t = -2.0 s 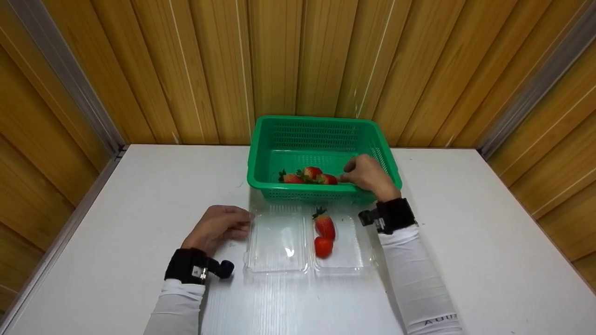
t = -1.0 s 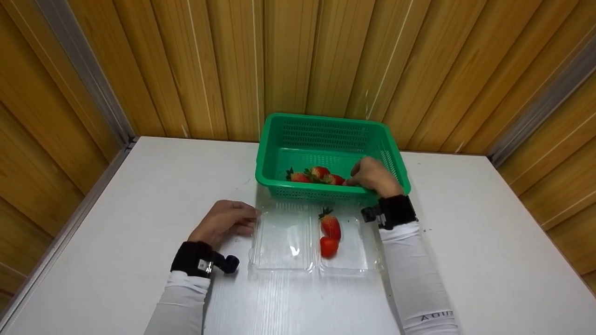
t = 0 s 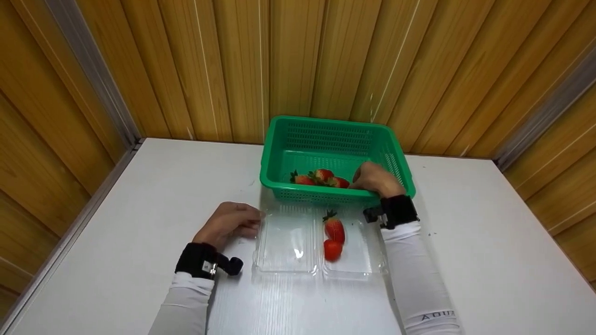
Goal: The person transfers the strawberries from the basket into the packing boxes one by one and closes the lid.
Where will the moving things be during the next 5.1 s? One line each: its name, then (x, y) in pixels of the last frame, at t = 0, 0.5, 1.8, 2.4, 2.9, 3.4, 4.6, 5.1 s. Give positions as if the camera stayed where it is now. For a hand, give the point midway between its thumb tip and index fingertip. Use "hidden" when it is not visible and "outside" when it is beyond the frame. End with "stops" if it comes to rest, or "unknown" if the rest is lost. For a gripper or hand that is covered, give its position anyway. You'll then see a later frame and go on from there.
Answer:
red strawberry with pale shoulder: hidden hidden (351, 183) (364, 177) (376, 174) (377, 178) (378, 208) (373, 210)
right hand: (356, 189) (357, 194) (358, 189) (369, 180) (382, 174) (385, 178) (383, 211) (379, 212)

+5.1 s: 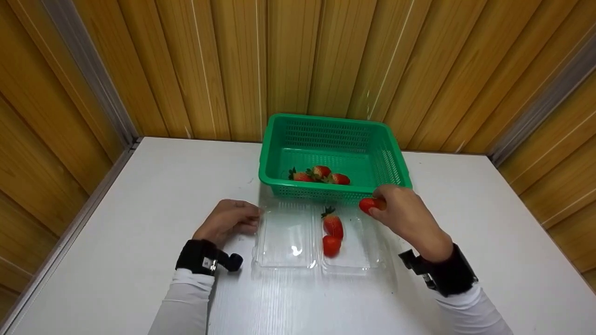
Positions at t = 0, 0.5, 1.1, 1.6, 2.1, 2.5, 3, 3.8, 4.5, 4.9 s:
red strawberry with pale shoulder: (372, 206) (367, 207) (363, 209) (360, 210) (357, 211) (356, 212) (350, 214) (345, 216) stops
right hand: (377, 207) (373, 210) (368, 212) (365, 213) (363, 215) (360, 217) (356, 218) (351, 220) stops

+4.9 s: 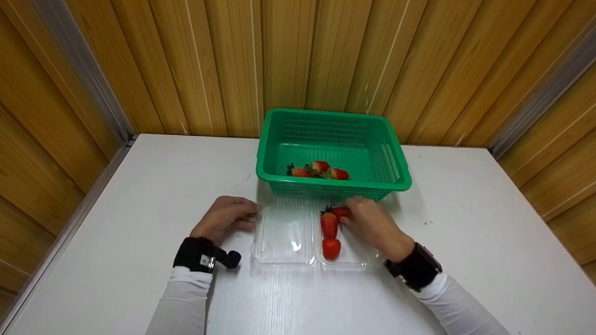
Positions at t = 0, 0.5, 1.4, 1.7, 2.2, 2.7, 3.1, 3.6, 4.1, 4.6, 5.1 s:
right hand: (347, 217) (347, 217) (349, 217) (349, 216) (351, 213) (351, 209) (351, 206) (352, 202) (353, 198) (353, 186) (354, 180)

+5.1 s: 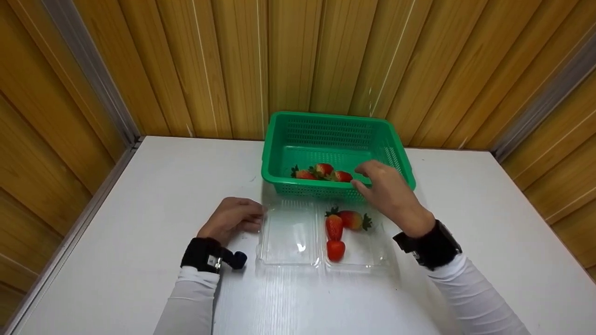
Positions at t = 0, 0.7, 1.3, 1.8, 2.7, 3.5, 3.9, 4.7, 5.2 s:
right hand: (359, 182) (354, 177) (350, 174) (347, 173) (344, 172) (344, 179) stops

